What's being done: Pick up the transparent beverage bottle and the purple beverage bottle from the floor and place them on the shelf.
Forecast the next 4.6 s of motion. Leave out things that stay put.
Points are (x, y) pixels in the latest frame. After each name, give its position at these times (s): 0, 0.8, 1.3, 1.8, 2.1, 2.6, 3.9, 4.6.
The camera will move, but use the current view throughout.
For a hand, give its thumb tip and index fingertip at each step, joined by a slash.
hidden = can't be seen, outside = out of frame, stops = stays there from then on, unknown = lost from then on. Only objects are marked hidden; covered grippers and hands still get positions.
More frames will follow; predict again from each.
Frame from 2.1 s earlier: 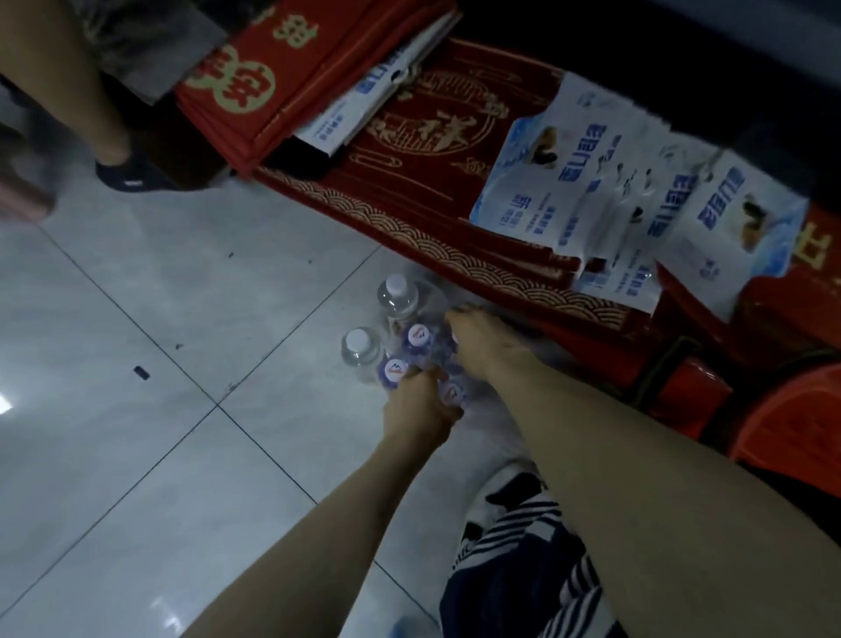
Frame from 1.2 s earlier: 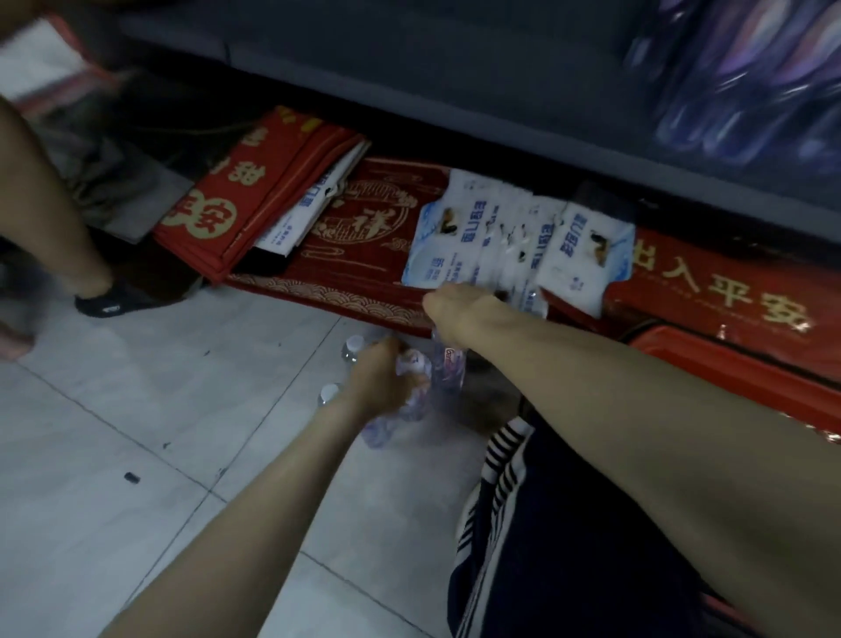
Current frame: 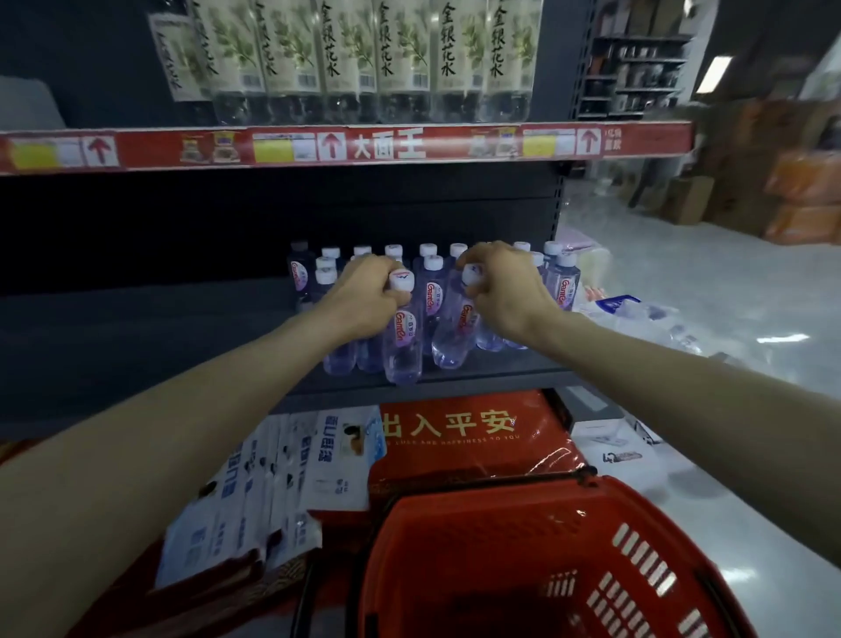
purple beverage bottle: (403, 332) (414, 327) (408, 316) (401, 314) (400, 315) (418, 304) stops
purple beverage bottle: (457, 322) (447, 325) (442, 316) (434, 313) (430, 312) (434, 280) stops
left hand: (401, 292)/(395, 294) (405, 287)/(416, 259) (400, 339)/(392, 331) (414, 354)/(398, 384) (413, 354)/(399, 381) (408, 363)/(398, 377) outside outside
right hand: (483, 283)/(463, 267) (456, 293)/(438, 283) (438, 365)/(462, 328) (432, 354)/(454, 348) (431, 356)/(452, 360) (428, 354)/(449, 362) outside outside

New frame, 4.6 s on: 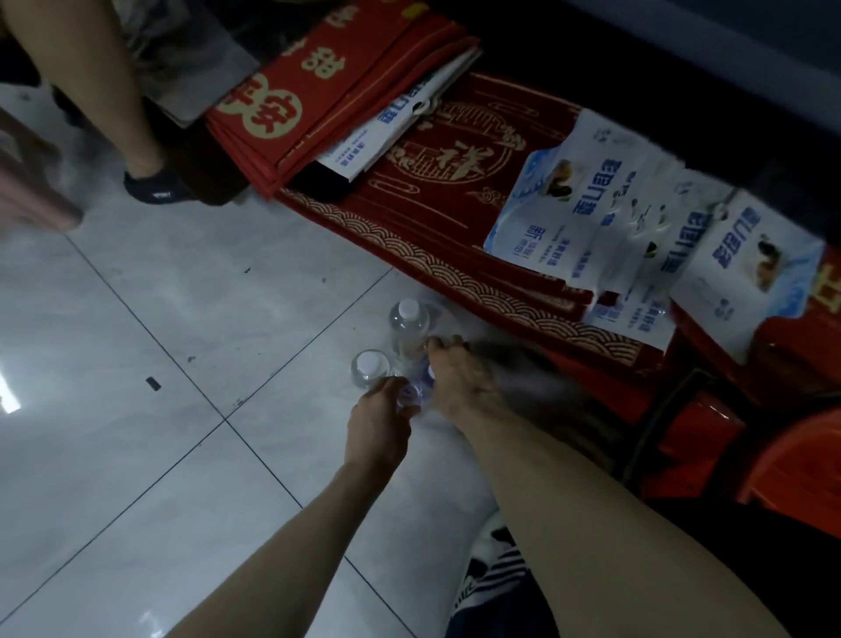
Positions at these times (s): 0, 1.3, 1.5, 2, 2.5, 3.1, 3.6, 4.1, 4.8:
purple beverage bottle: (407, 396) outside hidden hidden outside outside outside stops
purple beverage bottle: (426, 378) hidden hidden hidden hidden outside outside stops

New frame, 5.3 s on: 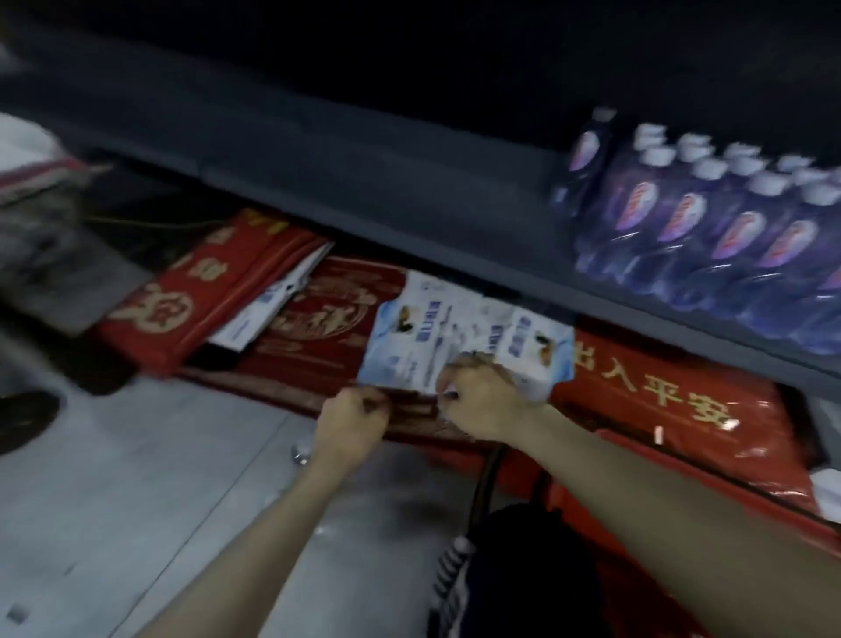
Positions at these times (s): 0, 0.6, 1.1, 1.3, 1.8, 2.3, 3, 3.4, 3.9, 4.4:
clear bottle with cream label: (302, 456) (302, 456) (275, 492) (279, 492) (257, 437) (294, 259) outside outside outside outside
clear bottle with cream label: hidden (297, 469) (311, 462) (325, 466) (319, 439) (398, 289) outside outside outside outside
left hand: (384, 411)/(390, 412) (297, 510)/(267, 496) (314, 508)/(274, 507) (314, 508)/(276, 506) (293, 446)/(264, 422) (326, 218)/(311, 151) unknown
right hand: (442, 397)/(440, 394) (306, 484)/(287, 432) (313, 463)/(310, 444) (325, 468)/(328, 445) (323, 417)/(320, 402) (401, 206)/(392, 190) unknown

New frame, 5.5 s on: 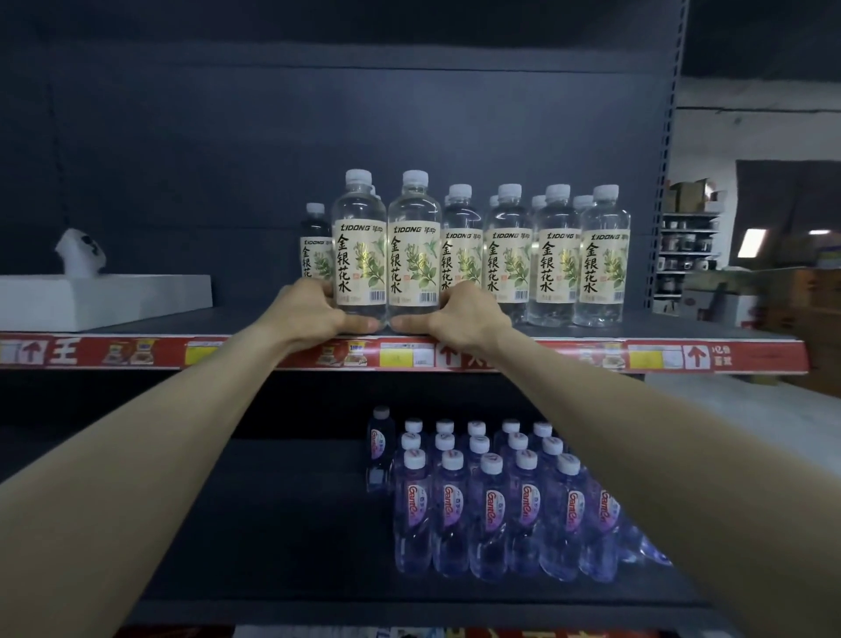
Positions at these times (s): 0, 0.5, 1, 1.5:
clear bottle with cream label: (359, 253) (362, 251) (376, 247) (376, 247)
left hand: (384, 325)/(363, 308) (385, 323)/(361, 302) (384, 285)/(355, 284) (483, 338)/(501, 351)
right hand: (391, 321)/(429, 328) (394, 306)/(441, 325) (422, 290)/(451, 330) (703, 323)/(660, 346)

